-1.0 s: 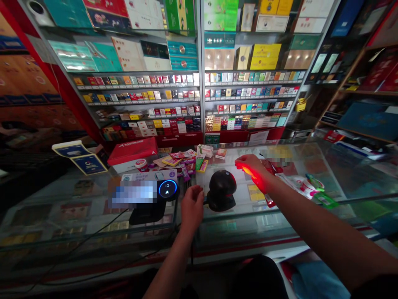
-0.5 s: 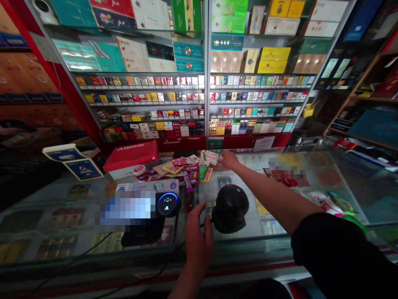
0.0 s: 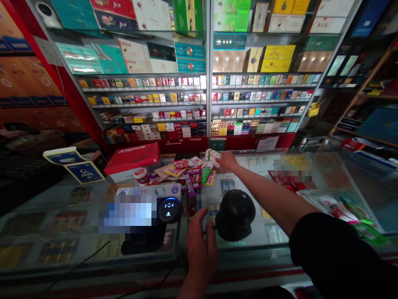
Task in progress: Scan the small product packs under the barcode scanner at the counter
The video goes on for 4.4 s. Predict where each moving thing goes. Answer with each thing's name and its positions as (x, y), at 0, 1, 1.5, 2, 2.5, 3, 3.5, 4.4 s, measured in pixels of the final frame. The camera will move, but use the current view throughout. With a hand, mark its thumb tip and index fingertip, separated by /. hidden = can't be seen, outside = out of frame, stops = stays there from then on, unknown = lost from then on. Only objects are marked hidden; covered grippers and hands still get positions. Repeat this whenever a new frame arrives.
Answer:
small white and green box: (215, 157) (254, 158) (266, 165) (275, 182) (274, 191) (280, 190) (311, 192) (304, 197)
left hand: (207, 224)/(206, 210) (241, 146)/(246, 155) (264, 145)/(264, 158) (279, 163)/(279, 177) (276, 168)/(275, 182) (288, 167)/(283, 190) (310, 167)/(322, 187) outside/(311, 293)
right hand: (217, 159)/(221, 159) (245, 166)/(244, 156) (266, 165)/(256, 158) (280, 189)/(268, 176) (277, 208)/(273, 187) (281, 209)/(279, 187) (318, 206)/(317, 188) (308, 209)/(306, 201)

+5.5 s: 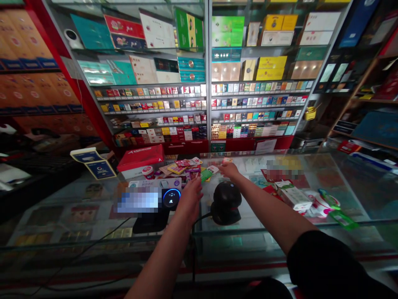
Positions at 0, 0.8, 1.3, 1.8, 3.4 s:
flat green and white packet: (209, 173) (213, 169) (228, 170) (252, 180) hidden
left hand: (199, 177)/(200, 177) (202, 174)/(202, 176) (209, 165)/(215, 171) (231, 160)/(236, 174) (217, 164)/(221, 174)
right hand: (216, 168)/(219, 169) (221, 165)/(222, 161) (239, 169)/(241, 166) (260, 181)/(262, 181) unknown

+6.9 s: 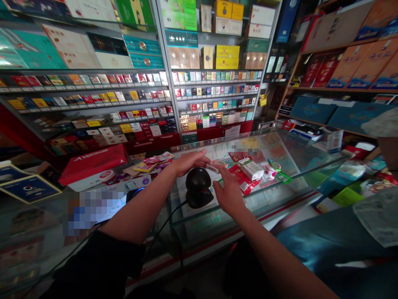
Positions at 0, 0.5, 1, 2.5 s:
small pink and white pack: (212, 168) (217, 166) (251, 168) hidden
right hand: (216, 181)/(216, 165) (221, 179)/(220, 161) (250, 170)/(252, 163) (260, 163)/(261, 158)

